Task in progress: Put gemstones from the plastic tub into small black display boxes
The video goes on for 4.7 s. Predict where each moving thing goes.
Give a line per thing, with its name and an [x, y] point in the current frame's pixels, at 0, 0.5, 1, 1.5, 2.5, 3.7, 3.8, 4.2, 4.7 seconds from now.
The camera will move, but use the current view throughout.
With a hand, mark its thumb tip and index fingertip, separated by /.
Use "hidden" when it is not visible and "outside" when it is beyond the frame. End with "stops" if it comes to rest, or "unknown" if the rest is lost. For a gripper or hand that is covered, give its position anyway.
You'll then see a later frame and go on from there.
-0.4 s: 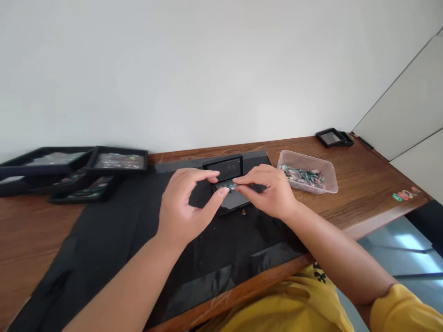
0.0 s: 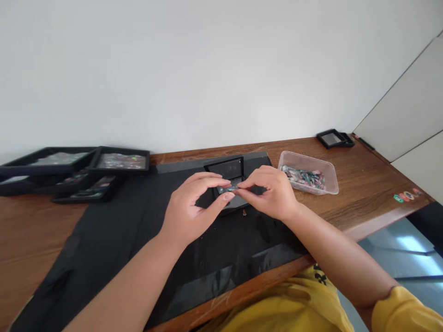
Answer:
left hand: [228, 189]/[230, 186] [228, 188]/[232, 186] [229, 189]/[231, 187] [230, 190]/[229, 189] [238, 191]/[228, 187] stops

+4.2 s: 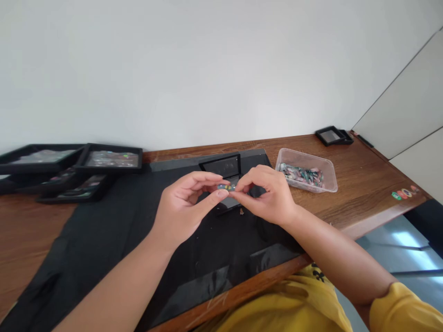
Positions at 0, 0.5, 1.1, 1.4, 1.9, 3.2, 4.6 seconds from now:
left hand: [233, 189]/[221, 182] [233, 189]/[221, 182] [232, 188]/[220, 177] [228, 184]/[218, 174] [231, 186]/[224, 182] [233, 195]/[231, 184] [230, 199]/[232, 187]
right hand: [224, 191]/[237, 196] [223, 192]/[238, 199] [223, 192]/[239, 197] [223, 192]/[235, 196] [224, 192]/[234, 200] [232, 192]/[230, 195] [254, 161]/[267, 136]

